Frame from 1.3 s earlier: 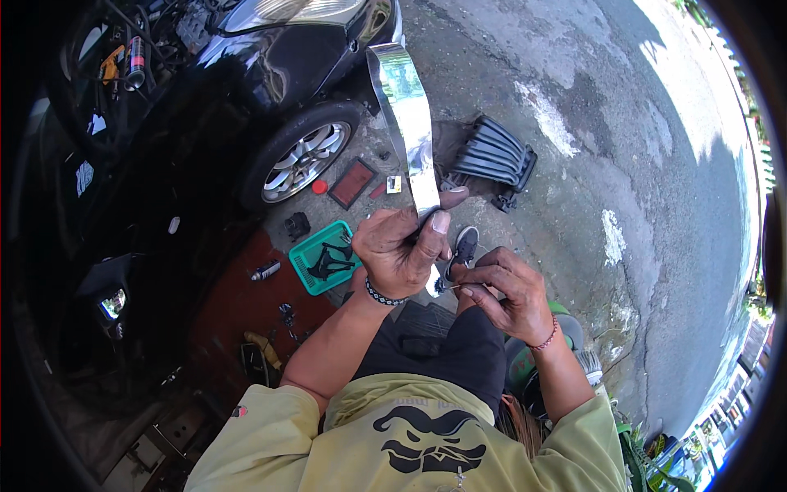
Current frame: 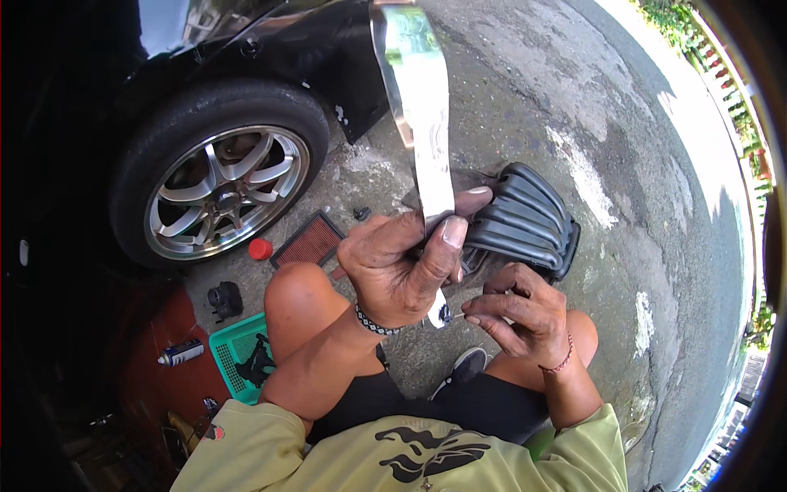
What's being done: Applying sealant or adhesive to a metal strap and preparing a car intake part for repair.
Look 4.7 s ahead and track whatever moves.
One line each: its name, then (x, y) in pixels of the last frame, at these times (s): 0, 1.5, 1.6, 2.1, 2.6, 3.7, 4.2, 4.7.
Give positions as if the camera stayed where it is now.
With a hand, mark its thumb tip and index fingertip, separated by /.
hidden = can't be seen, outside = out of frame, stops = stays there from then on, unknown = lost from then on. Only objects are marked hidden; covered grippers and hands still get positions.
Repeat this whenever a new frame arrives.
shiny metal strap: (433, 170) (427, 216) (432, 216) (434, 219) (436, 222) (421, 203) (428, 207) (430, 207)
thin applicator stick: (459, 316) (438, 349) (442, 350) (445, 347) (444, 348) (441, 327) (446, 328) (439, 323)
left hand: (454, 223)/(467, 197) (435, 266)/(454, 255) (436, 265)/(454, 254) (438, 265)/(460, 252) (438, 271)/(455, 264) (436, 232)/(449, 225) (441, 238)/(454, 220) (442, 240)/(458, 223)
right hand: (475, 316)/(472, 303) (449, 354)/(453, 344) (451, 350)/(457, 340) (455, 351)/(462, 341) (454, 350)/(459, 342) (453, 329)/(454, 324) (458, 325)/(462, 323) (452, 325)/(451, 320)

